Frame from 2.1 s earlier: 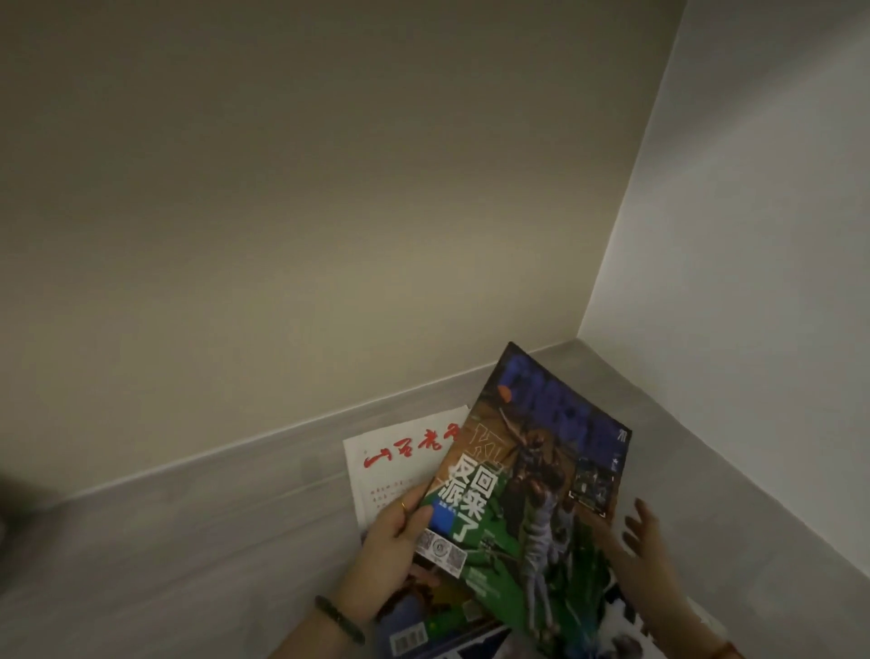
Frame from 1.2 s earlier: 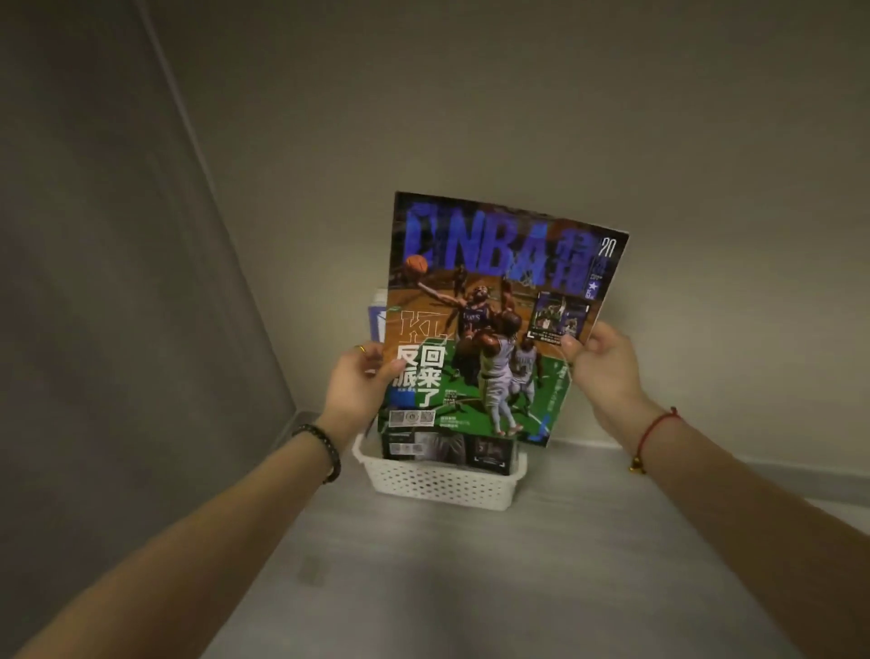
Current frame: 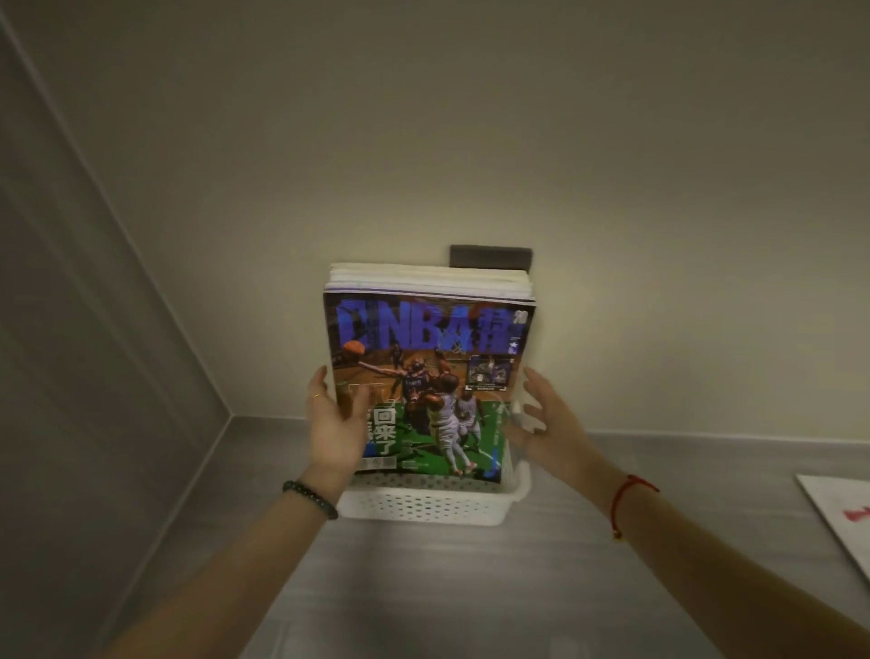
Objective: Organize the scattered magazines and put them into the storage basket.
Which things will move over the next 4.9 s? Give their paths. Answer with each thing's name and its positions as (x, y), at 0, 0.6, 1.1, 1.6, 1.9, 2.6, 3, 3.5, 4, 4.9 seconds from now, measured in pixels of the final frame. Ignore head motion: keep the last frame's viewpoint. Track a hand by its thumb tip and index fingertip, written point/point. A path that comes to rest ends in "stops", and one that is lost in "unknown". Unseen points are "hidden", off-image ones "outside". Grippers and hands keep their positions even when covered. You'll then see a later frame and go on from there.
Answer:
dark NBA magazine with green court cover: (428, 387) (449, 419) (449, 419) (449, 419) (449, 419) (449, 419) hidden hidden hidden hidden
white magazine with autumn forest cover: outside outside outside outside outside (427, 324) (430, 393) (436, 392) (433, 392) (353, 365)
left hand: (368, 386)/(336, 361) outside/(728, 623) outside outside outside (334, 347)/(342, 345) (352, 391)/(343, 389) (360, 355)/(360, 347) (362, 354)/(354, 350) outside/(837, 513)
right hand: (500, 424)/(512, 363) outside outside outside outside (541, 334)/(534, 329) (496, 380)/(508, 388) (465, 376)/(483, 351) (468, 373)/(490, 345) outside

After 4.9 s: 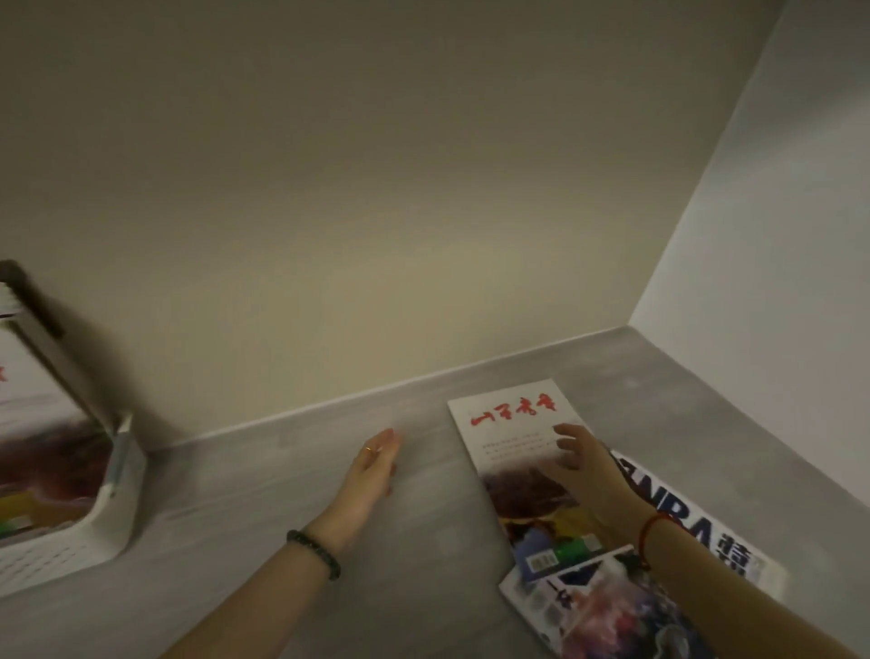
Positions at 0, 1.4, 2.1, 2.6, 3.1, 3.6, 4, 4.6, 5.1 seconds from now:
white magazine with autumn forest cover: (537, 476) (154, 385) outside outside outside stops
small magazine with pink-orange cover: hidden (521, 421) (521, 421) (521, 421) (521, 421) (534, 484) (537, 477) (308, 411) outside
left hand: (396, 435)/(397, 431) outside outside outside (278, 491)/(275, 478) (521, 488)/(521, 496) (534, 482)/(530, 464) (176, 481)/(173, 456) outside
right hand: (539, 471)/(544, 436) (259, 411)/(256, 390) (63, 416)/(68, 421) (107, 442)/(106, 420) (433, 489)/(431, 470) (604, 532)/(599, 494) (603, 518)/(604, 470) (352, 408)/(343, 396) outside

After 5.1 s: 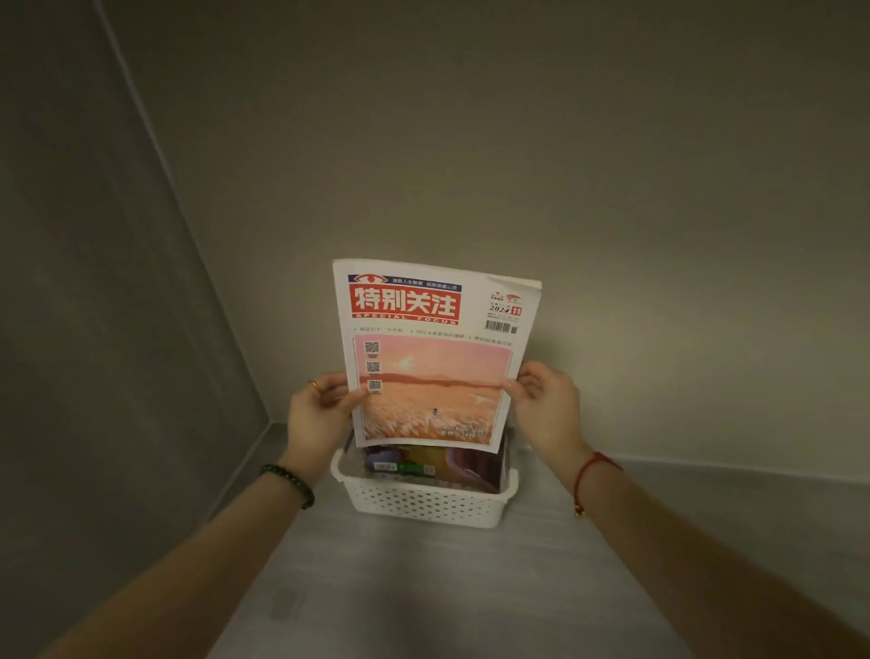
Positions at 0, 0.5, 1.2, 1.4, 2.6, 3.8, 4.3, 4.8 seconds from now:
small magazine with pink-orange cover: (434, 360) (432, 422) (426, 415) (426, 415) (426, 415) (426, 415) hidden hidden
white NBA magazine with large 3: outside outside outside outside outside (424, 388) (428, 402) (451, 429)
left hand: (365, 389)/(358, 381) (366, 430)/(358, 424) (566, 532)/(556, 520) outside/(770, 650) outside (361, 412)/(364, 407) (368, 425)/(351, 429) (600, 541)/(604, 542)
right hand: (506, 379)/(502, 380) (484, 426)/(483, 432) (689, 558)/(679, 525) outside outside (493, 398)/(490, 390) (502, 416)/(505, 408) (778, 631)/(777, 604)

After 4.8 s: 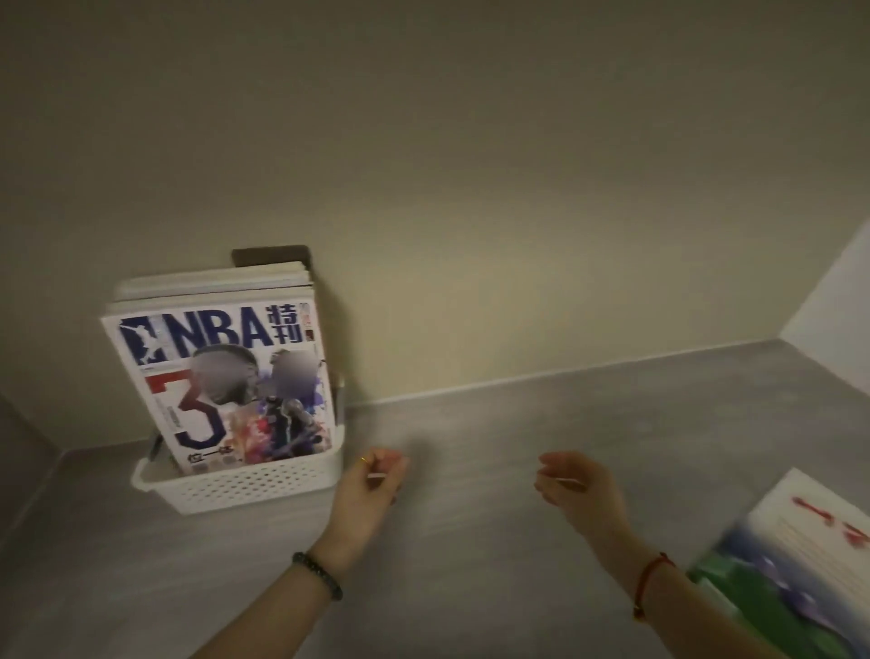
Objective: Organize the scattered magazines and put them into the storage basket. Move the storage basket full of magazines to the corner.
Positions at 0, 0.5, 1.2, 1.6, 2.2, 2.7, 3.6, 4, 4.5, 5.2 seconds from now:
white magazine with green landscape cover: (795, 577) (795, 577) (802, 580) (607, 430) (232, 320) (256, 379) (257, 388) (246, 384) (246, 390) (421, 446)
white perforated storage basket: (245, 480) (245, 480) (245, 480) (245, 480) (245, 480) (245, 480) (245, 480) (240, 475) (251, 481) (410, 545)
stack of upright magazines: (213, 280) (213, 280) (213, 280) (213, 280) (213, 280) (213, 280) (221, 283) (214, 284) (218, 286) (436, 342)
left hand: (403, 462)/(404, 462) (714, 521)/(716, 525) (775, 520)/(766, 508) (555, 424)/(552, 405) (127, 355)/(134, 346) (167, 398)/(143, 398) (161, 393)/(169, 382) (212, 464)/(143, 478) (249, 471)/(235, 477) (394, 533)/(370, 507)
right hand: (539, 485)/(536, 465) outside outside (680, 440)/(671, 435) (313, 326)/(313, 316) (317, 383)/(321, 383) (275, 376)/(299, 343) (270, 380)/(275, 348) (268, 388)/(279, 357) (455, 459)/(476, 420)

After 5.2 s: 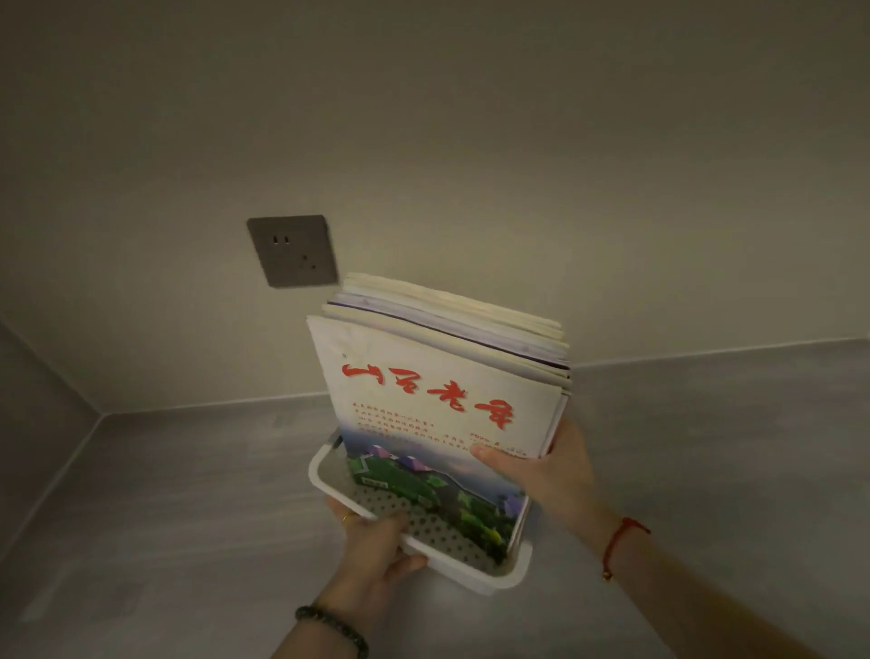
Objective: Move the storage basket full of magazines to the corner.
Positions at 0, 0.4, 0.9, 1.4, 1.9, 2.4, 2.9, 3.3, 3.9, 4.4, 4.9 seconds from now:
white magazine with green landscape cover: (435, 435) (807, 490) outside outside outside outside outside outside outside outside outside
white perforated storage basket: (419, 539) (733, 593) outside outside outside outside outside outside outside outside outside
stack of upright magazines: (451, 322) outside outside outside outside outside outside outside outside outside outside
left hand: (403, 524)/(381, 494) (711, 563)/(712, 540) outside outside outside outside outside outside outside outside outside
right hand: (469, 453)/(495, 412) (859, 518)/outside outside outside outside outside outside outside outside outside outside

